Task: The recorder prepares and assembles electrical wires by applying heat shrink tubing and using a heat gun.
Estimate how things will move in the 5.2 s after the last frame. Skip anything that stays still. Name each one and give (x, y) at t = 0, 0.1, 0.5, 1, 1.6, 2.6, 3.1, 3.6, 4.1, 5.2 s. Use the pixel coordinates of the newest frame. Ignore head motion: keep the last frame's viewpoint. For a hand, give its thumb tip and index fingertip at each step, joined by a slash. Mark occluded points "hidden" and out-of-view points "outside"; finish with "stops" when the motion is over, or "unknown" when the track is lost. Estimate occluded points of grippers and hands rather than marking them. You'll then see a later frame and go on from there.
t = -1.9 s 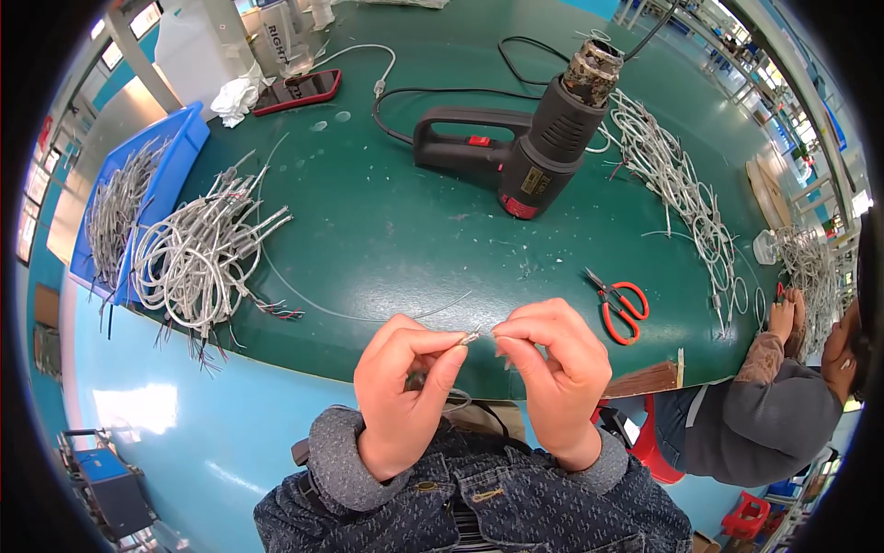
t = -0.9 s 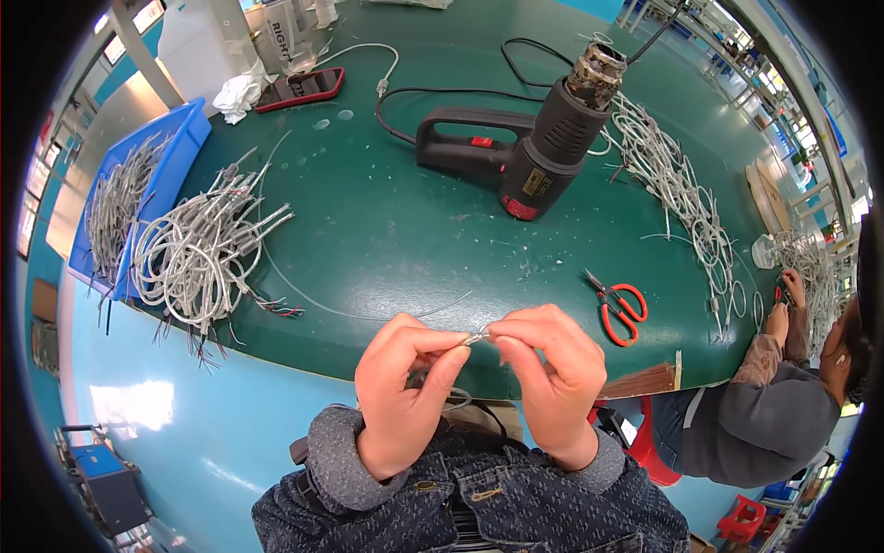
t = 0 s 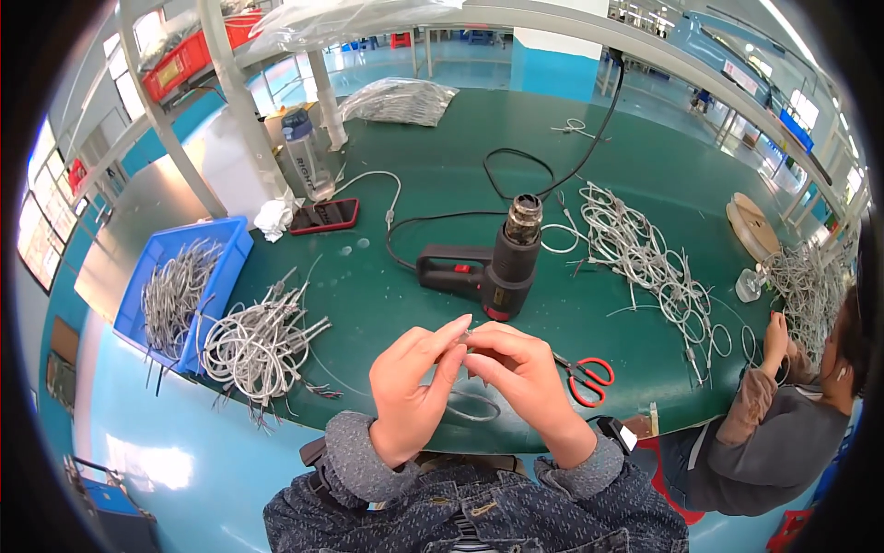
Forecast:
grey braided cable: (477, 415) (472, 410) (479, 345) (479, 249) (482, 252) (485, 253) (486, 252) (486, 251) (483, 243) (502, 235)
red-handled scissors: (581, 376) (581, 376) (581, 376) (581, 376) (581, 376) (574, 341) (568, 340) (571, 331) (574, 319) (542, 298)
left hand: (461, 349)/(466, 315) (454, 336)/(459, 304) (455, 248)/(465, 223) (483, 212)/(490, 198) (490, 220)/(495, 207) (492, 220)/(494, 209) (494, 222)/(496, 210) (495, 224)/(495, 211) (482, 231)/(482, 216) (489, 243)/(492, 227)
right hand: (469, 361)/(458, 343) (474, 348)/(462, 330) (502, 322)/(490, 312) (484, 342)/(473, 333) (504, 357)/(497, 346) (585, 355)/(572, 314) (578, 355)/(566, 315) unknown

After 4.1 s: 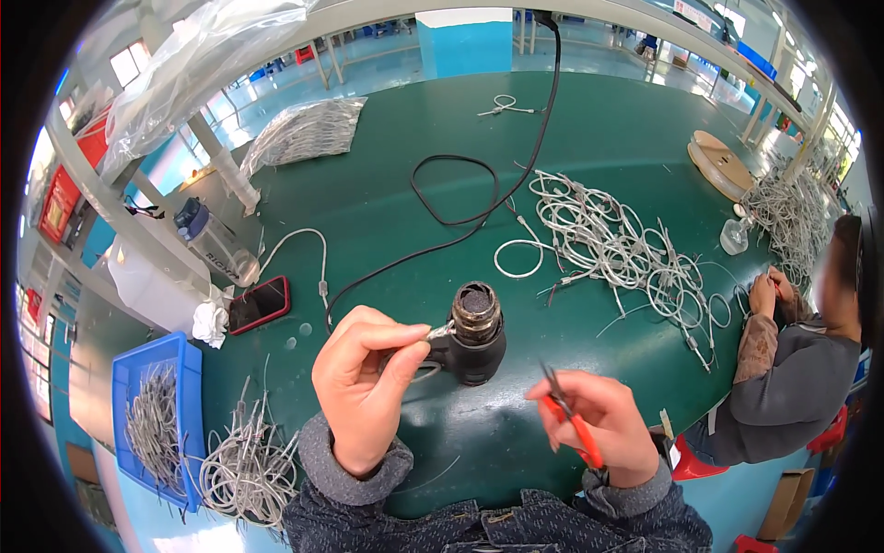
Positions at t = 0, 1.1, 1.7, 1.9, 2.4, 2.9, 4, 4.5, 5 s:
grey braided cable: (432, 365) (454, 356) (459, 354) (460, 355) (458, 351) (460, 398) (452, 302) stops
red-handled scissors: (568, 413) (524, 406) (531, 404) (531, 404) (528, 401) (549, 391) (565, 365) stops
left hand: (427, 346)/(420, 330) (439, 368)/(437, 352) (440, 365)/(441, 348) (442, 365)/(443, 347) (439, 361)/(443, 343) (448, 356)/(462, 322) (430, 317)/(434, 305) stops
right hand: (550, 437)/(534, 395) (505, 417)/(487, 374) (503, 422)/(493, 376) (505, 423)/(494, 377) (504, 418)/(494, 373) (527, 405)/(512, 366) (552, 372)/(536, 349) stops

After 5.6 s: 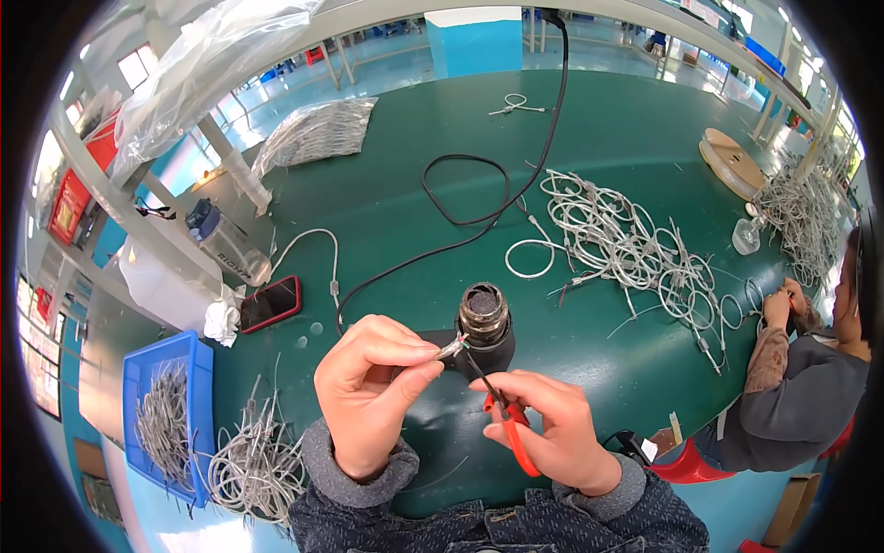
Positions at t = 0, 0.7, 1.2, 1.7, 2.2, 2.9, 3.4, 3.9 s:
grey braided cable: (449, 350) (447, 354) (445, 358) (447, 359) (456, 379) (461, 382) (463, 377) (461, 366)
red-handled scissors: (504, 412) (501, 416) (502, 411) (504, 409) (533, 404) (536, 412) (537, 412) (538, 397)
right hand: (490, 429)/(477, 382) (478, 431)/(462, 385) (478, 428)/(466, 380) (494, 419)/(483, 371) (515, 421)/(493, 370) (515, 437)/(491, 385) (519, 427)/(495, 380) (525, 413)/(504, 366)

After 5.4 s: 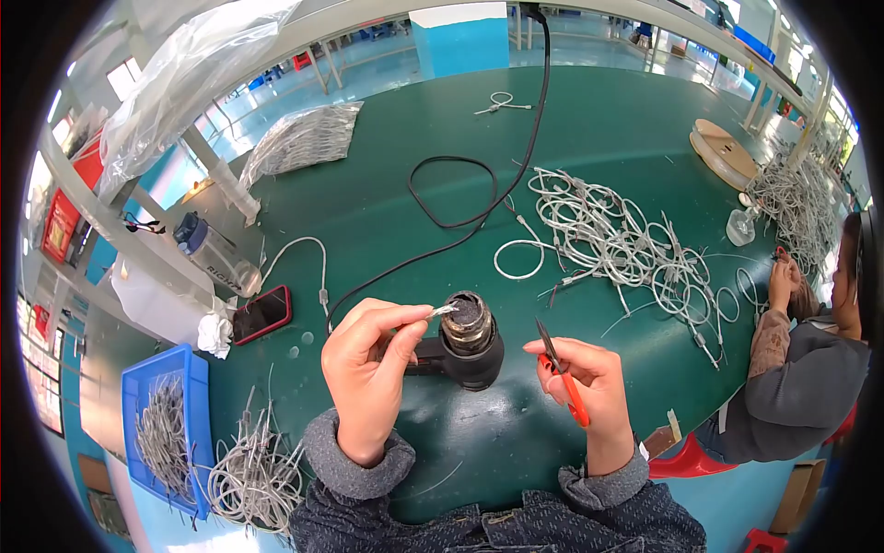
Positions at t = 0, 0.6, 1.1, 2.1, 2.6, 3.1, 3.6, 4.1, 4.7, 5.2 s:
grey braided cable: (441, 311) (438, 310) (438, 311) (432, 323) (411, 429) (392, 451) (433, 305) (391, 447) (413, 497) (414, 510)
red-handled scissors: (561, 373) (560, 373) (563, 373) (562, 373) (579, 406) (562, 406) (542, 393) (543, 407) hidden hidden
left hand: (419, 325)/(422, 310) (414, 325)/(418, 311) (409, 328)/(415, 311) (419, 338)/(402, 308) (406, 440)/(377, 421) (400, 419)/(396, 402) (419, 322)/(424, 305) (377, 451)/(377, 442) (405, 501)/(397, 494) (409, 506)/(401, 500)
right hand: (546, 387)/(528, 345) (545, 387)/(527, 345) (544, 388)/(530, 343) (545, 388)/(526, 346) (563, 421)/(544, 377) (540, 418)/(526, 381) (519, 400)/(512, 365) (555, 407)/(541, 392) (445, 506)/(452, 510) (435, 511)/(440, 518)

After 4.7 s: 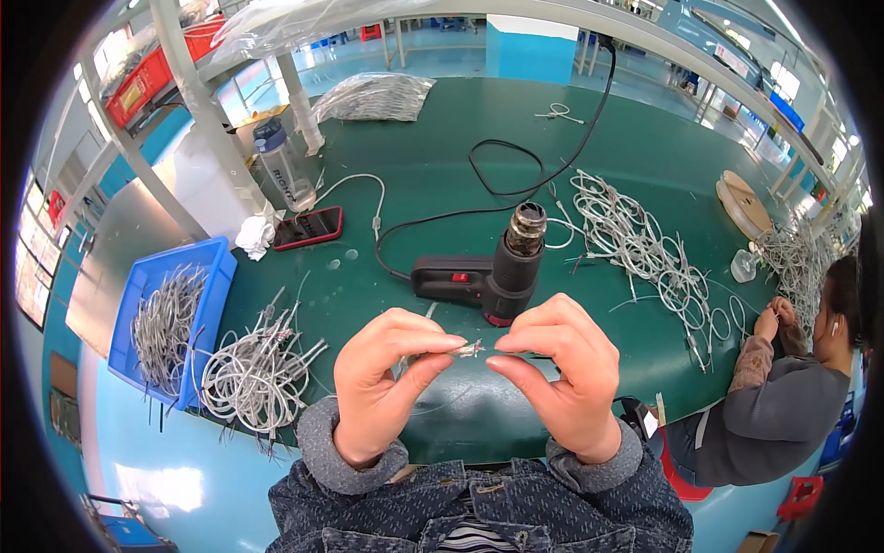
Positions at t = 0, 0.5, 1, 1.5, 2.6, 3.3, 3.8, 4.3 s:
grey braided cable: (463, 351) (464, 358) (465, 362) (467, 364) (475, 365) (460, 290) (503, 211) (507, 217)
right hand: (491, 361)/(510, 343) (483, 363)/(499, 349) (481, 363)/(498, 349) (491, 363)/(495, 355) (495, 371)/(498, 357) (539, 331)/(538, 321) (508, 343)/(508, 325) (507, 344)/(507, 325)

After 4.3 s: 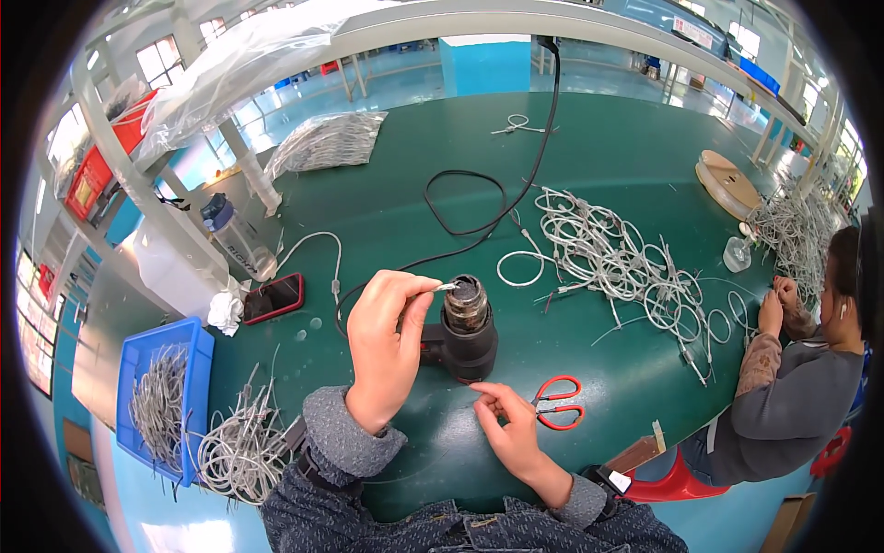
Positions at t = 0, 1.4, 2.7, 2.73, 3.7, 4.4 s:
grey braided cable: (445, 288) (428, 295) (418, 489) (421, 485) hidden hidden
left hand: (427, 295)/(429, 287) (416, 307)/(414, 296) (383, 476)/(383, 451) (395, 477)/(395, 453) (274, 467)/(229, 440) (202, 447)/(227, 453)
right hand: (477, 405)/(474, 386) (471, 408)/(466, 390) (429, 484)/(428, 490) (431, 483)/(429, 489) (428, 470)/(401, 446) (266, 443)/(281, 442)

